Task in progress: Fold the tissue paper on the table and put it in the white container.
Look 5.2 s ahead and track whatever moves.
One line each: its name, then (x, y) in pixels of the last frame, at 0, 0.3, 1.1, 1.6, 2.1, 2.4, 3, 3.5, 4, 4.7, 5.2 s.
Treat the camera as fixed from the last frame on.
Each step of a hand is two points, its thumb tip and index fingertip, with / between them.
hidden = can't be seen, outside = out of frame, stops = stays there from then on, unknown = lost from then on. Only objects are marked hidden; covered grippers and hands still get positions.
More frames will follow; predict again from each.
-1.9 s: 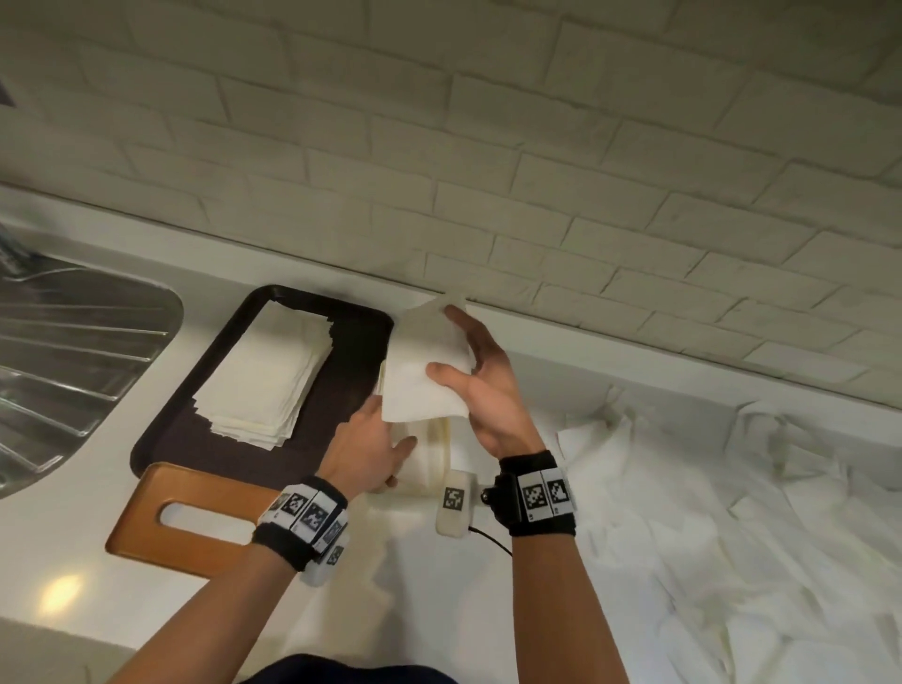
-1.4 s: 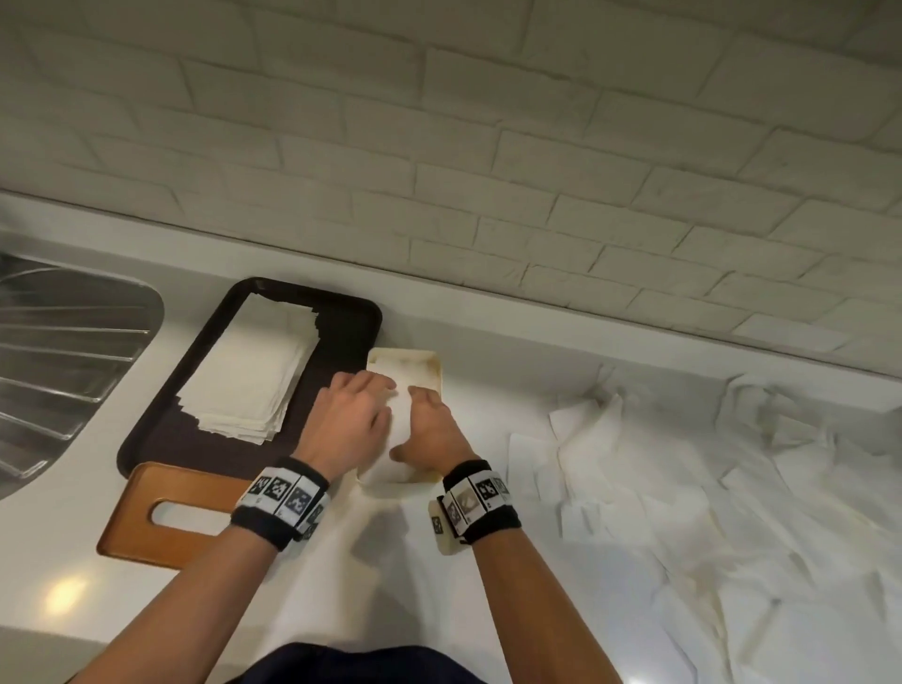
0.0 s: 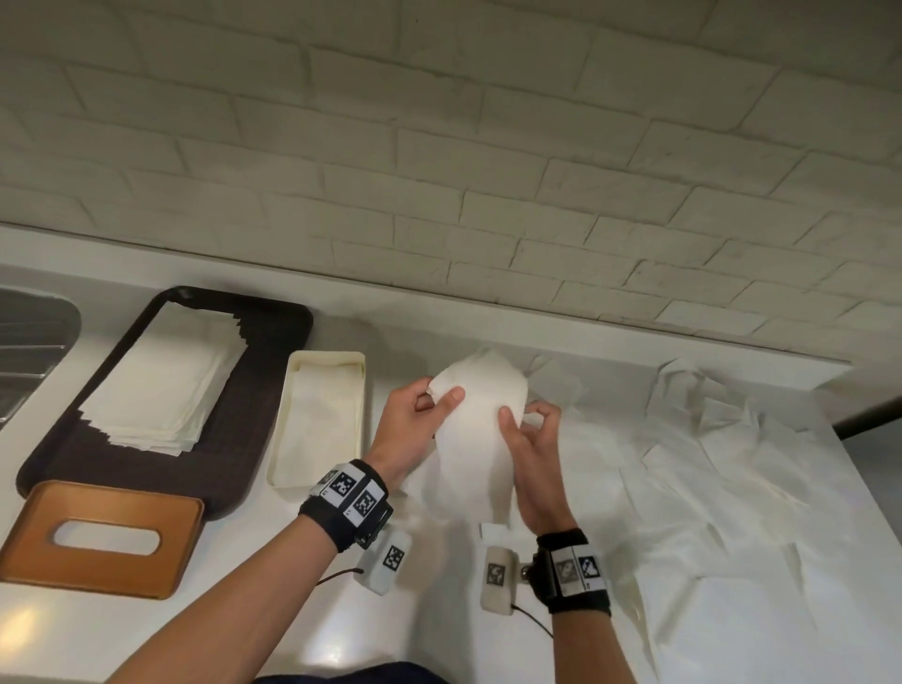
bunch of white tissues: (476, 430) (455, 449) (386, 395) (212, 289) (217, 327) (312, 352) (394, 384) (328, 382) (302, 392) (303, 411) (305, 402)
white tissue sheet: hidden hidden (470, 426) (319, 404) (300, 428) hidden hidden hidden hidden hidden hidden
left hand: (463, 392)/(448, 409) (459, 403)/(420, 422) (384, 345)/(377, 354) (205, 248)/(196, 251) (252, 281)/(236, 283) (291, 316)/(280, 295) (318, 415)/(327, 383) (337, 366)/(333, 360) (313, 388)/(300, 363) (295, 383)/(302, 364) (350, 423)/(355, 396)
right hand: (503, 409)/(519, 414) (477, 443)/(492, 475) (496, 435)/(511, 410) (330, 398)/(332, 366) (325, 350)/(327, 321) (361, 362)/(366, 352) (441, 369)/(441, 360) (385, 353)/(378, 349) (318, 398)/(336, 385) (336, 443)/(337, 428) (443, 453)/(507, 447)

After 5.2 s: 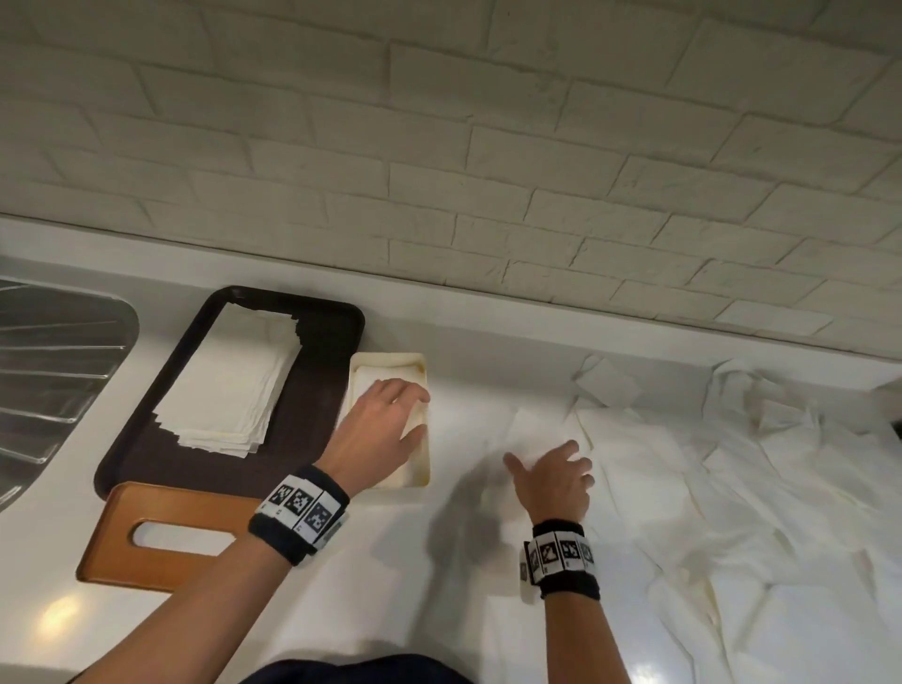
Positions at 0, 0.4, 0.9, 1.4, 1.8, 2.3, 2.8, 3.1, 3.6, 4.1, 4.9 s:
white tissue sheet: (540, 444) (521, 442) (397, 425) (397, 419) (397, 419) hidden hidden hidden hidden hidden hidden
white tissue sheet: hidden hidden (543, 479) (522, 480) (492, 411) (472, 392) (446, 410) (442, 397) (439, 402) (379, 411) (397, 422)
left hand: (422, 428)/(426, 400) (509, 440)/(476, 390) (373, 397)/(361, 343) (411, 411)/(411, 378) (493, 429)/(458, 371) (454, 374)/(434, 376) (433, 368)/(434, 363) (412, 353)/(412, 362) (422, 356)/(422, 359) (342, 355)/(329, 334) (387, 404)/(386, 377)
right hand: (507, 456)/(570, 450) (519, 443)/(519, 433) (422, 428)/(431, 403) (533, 468)/(515, 441) (495, 394)/(498, 397) (490, 377)/(522, 353) (439, 399)/(461, 369) (449, 393)/(466, 393) (447, 357)/(470, 344) (400, 432)/(390, 422) (341, 505)/(354, 476)

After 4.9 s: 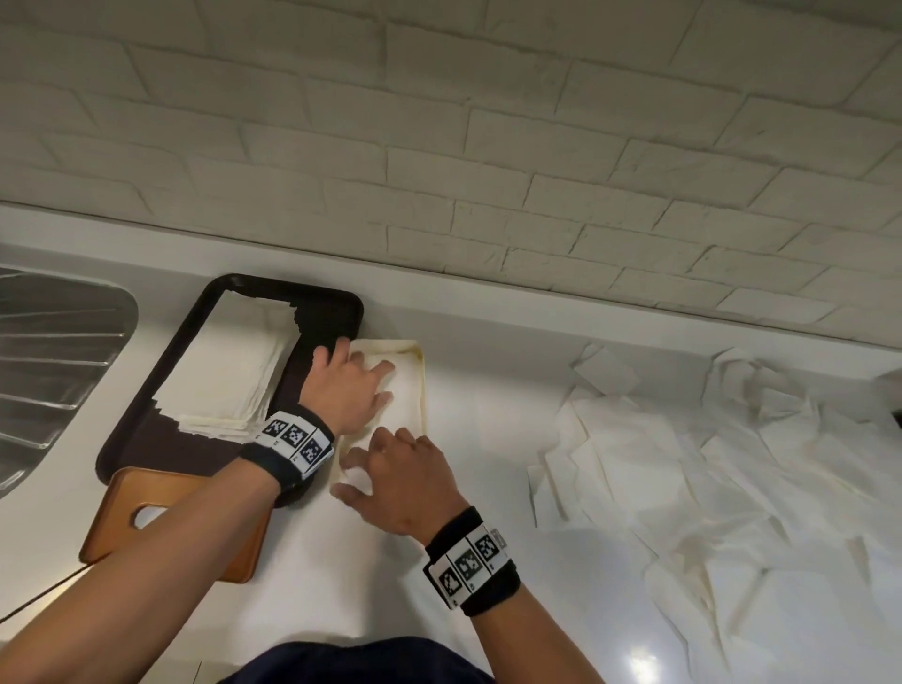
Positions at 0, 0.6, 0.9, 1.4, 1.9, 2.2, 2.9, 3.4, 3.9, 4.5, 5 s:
white tissue sheet: hidden (603, 431) (593, 432) (698, 427) (668, 405) (630, 452) (610, 435) (552, 443) (564, 437) (570, 452) (515, 450)
white tissue sheet: (606, 371) (606, 371) (606, 371) (606, 371) (606, 371) (606, 371) (606, 371) (587, 367) (620, 391) (621, 434) hidden
left hand: (386, 391)/(384, 364) (452, 405)/(441, 372) (577, 471)/(548, 444) (570, 457)/(558, 437) (669, 459)/(642, 417) (644, 461)/(632, 431) (592, 411)/(598, 403) (540, 415)/(537, 405) (553, 412)/(549, 404) (554, 420)/(559, 410) (491, 408)/(460, 398)
right hand: (339, 489)/(353, 462) (591, 424)/(616, 416) (605, 466)/(626, 447) (701, 424)/(716, 398) (682, 396)/(678, 390) (743, 382)/(751, 369) (619, 424)/(631, 403) (584, 381)/(580, 362) (600, 365)/(613, 369) (638, 435)/(650, 391) (527, 466)/(530, 430)

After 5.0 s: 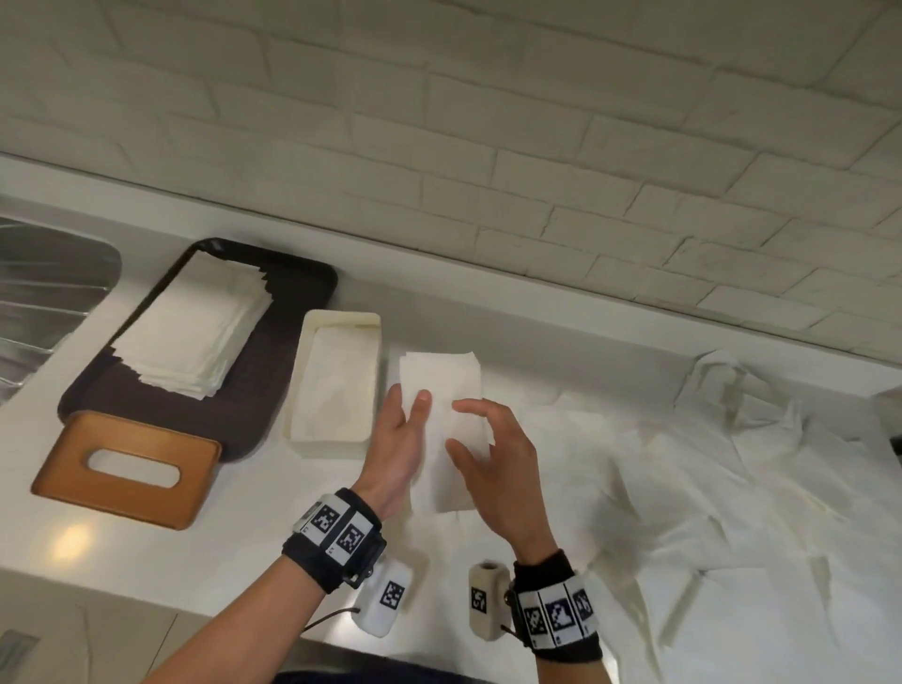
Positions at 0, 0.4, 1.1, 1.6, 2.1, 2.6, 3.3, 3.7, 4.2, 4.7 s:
white tissue sheet: (441, 423) (347, 352) (334, 380) (334, 380) (334, 380) (334, 380) hidden hidden hidden hidden
white tissue sheet: hidden (452, 399) (441, 428) (486, 426) (478, 448) (445, 439) (273, 342) (276, 378) (327, 380) (327, 380)
white tissue sheets: hidden hidden hidden hidden hidden hidden hidden (518, 451) (541, 445) (574, 449)
left hand: (421, 379)/(405, 370) (332, 322)/(335, 316) (346, 391)/(353, 355) (459, 458)/(439, 432) (427, 446)/(450, 440) (423, 457)/(422, 446) (296, 323)/(277, 273) (312, 351)/(322, 343) (371, 384)/(372, 345) (485, 496)/(475, 472)
right hand: (454, 442)/(459, 405) (362, 399)/(369, 384) (457, 401)/(460, 380) (508, 414)/(520, 415) (497, 424)/(493, 421) (451, 459)/(453, 456) (342, 366)/(350, 355) (337, 405)/(351, 386) (525, 464)/(546, 441) (574, 482)/(585, 453)

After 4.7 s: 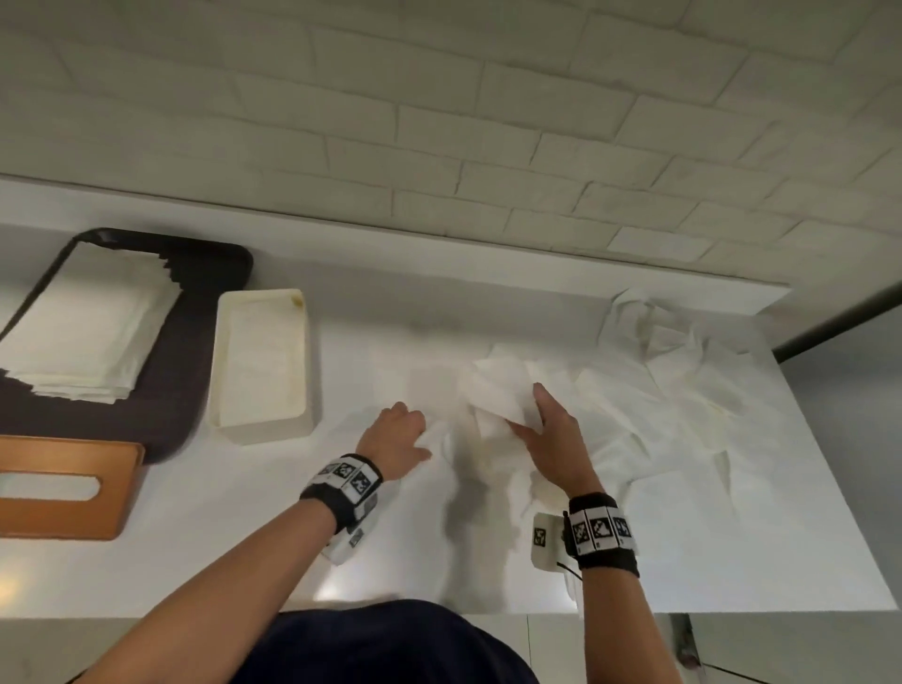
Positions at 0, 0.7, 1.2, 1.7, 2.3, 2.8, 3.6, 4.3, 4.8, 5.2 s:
white tissue sheets: (505, 391) (344, 413) (188, 355) (185, 335) (241, 351) (241, 351) (241, 351) hidden hidden hidden
white tissue sheet: hidden hidden (458, 408) (458, 408) (470, 385) (445, 389) (351, 380) (149, 316) (115, 293) (214, 326)
white tissue sheet: hidden hidden hidden hidden hidden hidden hidden (267, 285) (245, 366) hidden
left hand: (431, 451)/(419, 431) (342, 336)/(332, 353) (255, 290)/(256, 316) (235, 277)/(236, 254) (305, 359)/(299, 318) (449, 420)/(414, 366) (364, 373)/(348, 355) (174, 279)/(186, 294) (130, 259)/(143, 257) (224, 324)/(208, 297)
right hand: (510, 422)/(517, 395) (373, 378)/(388, 401) (276, 340)/(281, 368) (260, 379)/(280, 365) (465, 382)/(458, 358) (442, 385)/(450, 377) (396, 351)/(411, 299) (269, 296)/(293, 319) (264, 342)/(292, 315) (280, 344)/(276, 314)

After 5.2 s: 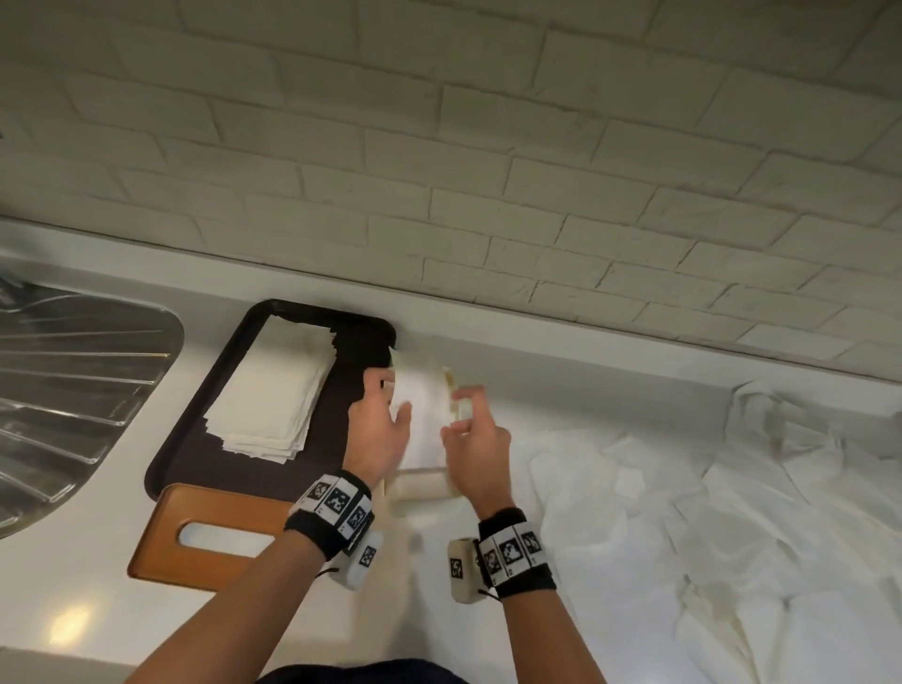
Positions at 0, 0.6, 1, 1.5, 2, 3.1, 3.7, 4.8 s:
white tissue sheet: (421, 412) (446, 452) (446, 452) (446, 452) (446, 452) hidden hidden hidden
white tissue sheet: (578, 487) (578, 487) (596, 472) (594, 460) (420, 409) (337, 403) (403, 393) (437, 435)
white tissue sheet: hidden hidden hidden hidden (458, 381) (416, 402) (422, 472) hidden
left hand: (405, 403)/(394, 377) (447, 449)/(439, 411) (568, 489)/(546, 475) (578, 462)/(542, 418) (424, 390)/(404, 362) (329, 384)/(315, 363) (381, 368)/(367, 343) (556, 456)/(547, 447)
right hand: (455, 427)/(456, 399) (552, 446)/(569, 442) (594, 480)/(600, 474) (604, 448)/(614, 462) (454, 361)/(478, 343) (443, 385)/(448, 344) (440, 393)/(454, 368) (647, 513)/(629, 461)

